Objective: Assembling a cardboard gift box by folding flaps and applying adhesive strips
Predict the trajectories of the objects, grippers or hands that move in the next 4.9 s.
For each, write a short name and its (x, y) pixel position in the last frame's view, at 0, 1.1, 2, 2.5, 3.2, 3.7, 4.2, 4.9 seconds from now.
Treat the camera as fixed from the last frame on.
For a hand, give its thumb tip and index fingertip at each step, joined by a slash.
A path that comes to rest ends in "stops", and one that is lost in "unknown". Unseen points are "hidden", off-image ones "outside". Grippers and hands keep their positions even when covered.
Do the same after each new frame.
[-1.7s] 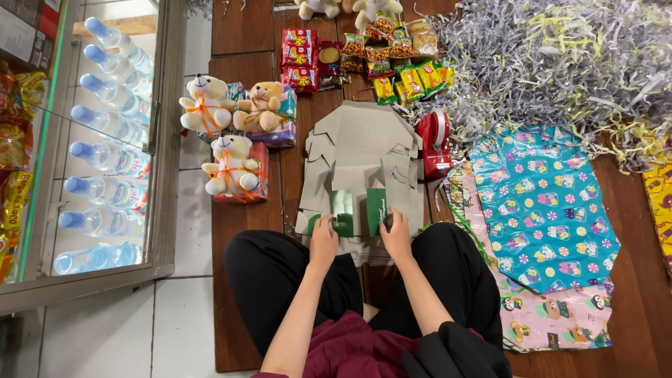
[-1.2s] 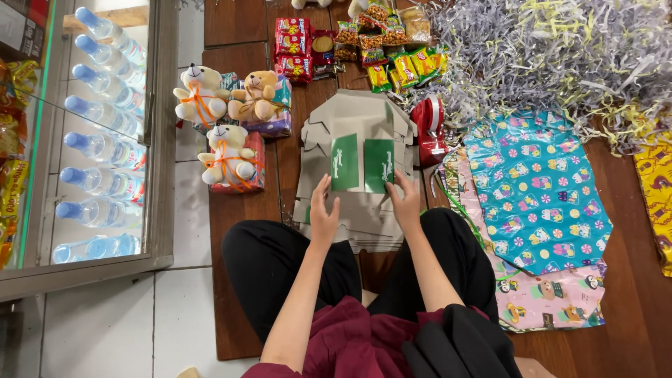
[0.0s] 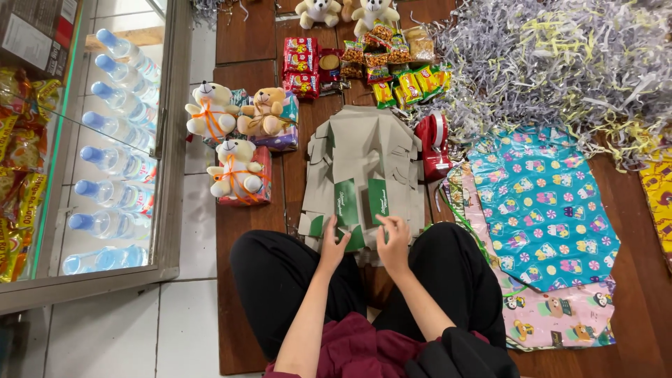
left hand: (350, 235)/(333, 216) (336, 227)/(330, 223) (338, 228)/(336, 228) (335, 227)/(338, 229) (342, 231)/(341, 242) (352, 240)/(349, 248) (366, 243)/(349, 229) (345, 228)/(338, 219)
right hand: (382, 228)/(375, 218) (343, 254)/(336, 235) (346, 241)/(346, 230) (349, 239)/(346, 230) (350, 238)/(349, 229) (355, 239)/(358, 239) (371, 226)/(368, 221) (372, 230)/(387, 202)

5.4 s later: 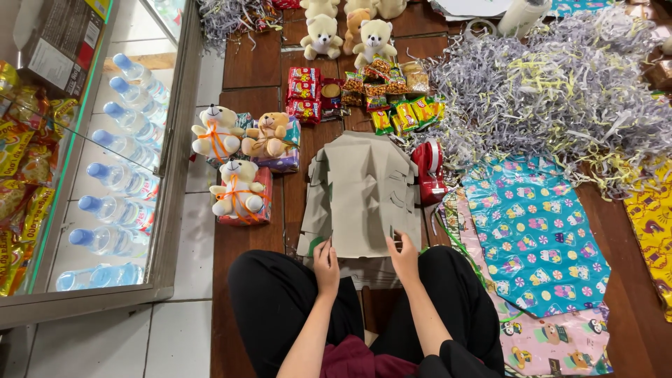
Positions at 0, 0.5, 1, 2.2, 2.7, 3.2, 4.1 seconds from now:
right hand: (387, 236)/(393, 231) (378, 239)/(393, 230) (381, 248)/(379, 263) (390, 235)/(396, 229) (394, 239)/(400, 239) (390, 243)/(395, 239) (395, 245)/(399, 243)

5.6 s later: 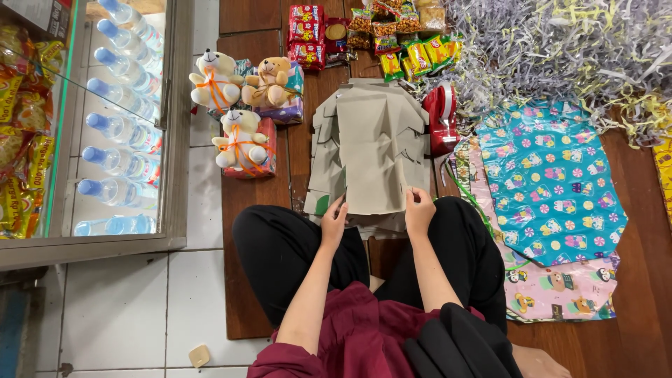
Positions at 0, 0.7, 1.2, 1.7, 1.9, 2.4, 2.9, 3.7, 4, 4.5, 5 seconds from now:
right hand: (409, 192)/(410, 190) (404, 187)/(413, 185) (400, 186)/(410, 182) (408, 181)/(406, 179) (396, 165)/(389, 162) (352, 156)/(345, 145) (357, 169)/(359, 153) (342, 177)/(346, 166) (343, 172)/(345, 171) (345, 176)/(346, 182) (375, 177)/(375, 168)

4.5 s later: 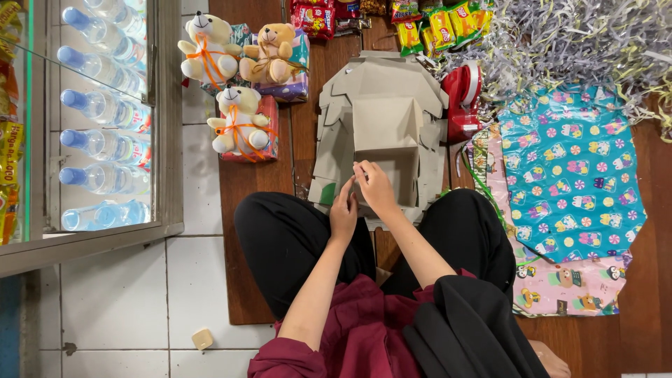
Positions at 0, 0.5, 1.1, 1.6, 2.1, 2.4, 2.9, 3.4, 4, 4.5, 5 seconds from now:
grey and green cardboard box: (385, 152) (385, 153) (383, 145) (377, 145) (377, 142) (375, 142) (371, 144) (386, 140) (398, 151) (396, 153) (396, 159)
left hand: (354, 195)/(353, 177) (353, 195)/(357, 179) (367, 189)/(372, 183) (406, 207)/(401, 187) (399, 204)/(402, 195) (395, 203)/(400, 192) (383, 199)/(387, 195) (362, 195)/(366, 196) (370, 191)/(370, 195) (369, 197)/(371, 192) (376, 206)/(379, 203)
right hand: (355, 166)/(356, 172) (388, 168)/(387, 158) (408, 176)/(417, 168) (417, 170)/(415, 169) (408, 135)/(411, 125) (396, 152)/(400, 145) (389, 180)/(393, 169) (396, 180)/(394, 180) (396, 186)/(395, 187) (385, 192)/(381, 191) (386, 200)/(389, 202)

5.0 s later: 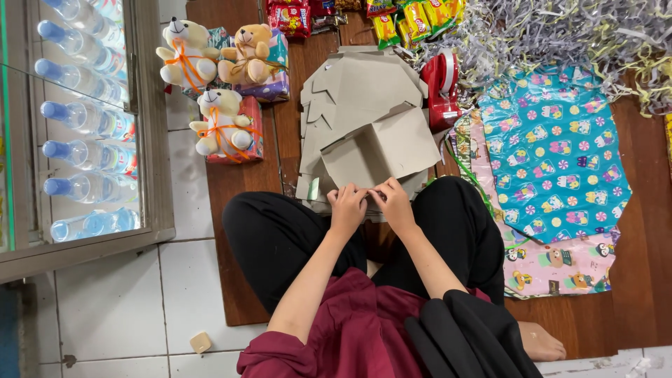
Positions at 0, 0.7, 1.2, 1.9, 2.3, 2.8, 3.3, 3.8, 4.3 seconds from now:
left hand: (362, 198)/(366, 194) (371, 215)/(366, 196) (304, 200)/(300, 188) (332, 179)/(317, 164) (337, 182)/(329, 169) (341, 189)/(337, 181) (337, 194)/(337, 193) (336, 193)/(336, 184) (334, 193)/(335, 183)
right hand: (371, 191)/(374, 193) (380, 194)/(385, 201) (403, 173)/(401, 176) (401, 164)/(404, 165) (403, 168)/(405, 163) (351, 166)/(347, 156) (354, 142)/(350, 142) (352, 164)/(349, 168) (349, 168)/(348, 172)

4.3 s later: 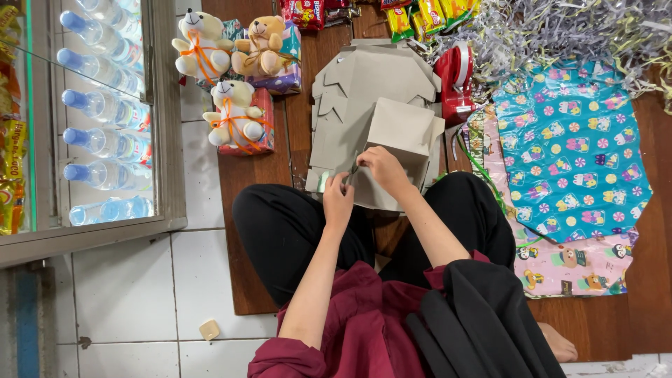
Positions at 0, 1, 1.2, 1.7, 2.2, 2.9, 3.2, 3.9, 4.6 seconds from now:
grey and green cardboard box: (395, 152) (390, 148) (389, 148) (393, 152) (393, 152) (395, 152) (394, 154) (380, 138) (375, 136)
left hand: (346, 186)/(347, 176) (348, 179)/(348, 176) (351, 179)/(349, 174) (349, 183)/(350, 183) (352, 183)/(350, 178) (357, 182)/(352, 173) (358, 180)/(355, 174) (340, 158)/(343, 158) (349, 171)/(339, 160)
right hand: (362, 162)/(360, 166) (364, 169)/(365, 150) (365, 170)/(366, 150) (364, 173)/(365, 154) (370, 172)/(368, 156) (374, 171)/(370, 157) (364, 177)/(364, 164) (424, 168)/(417, 154) (415, 159)/(416, 150)

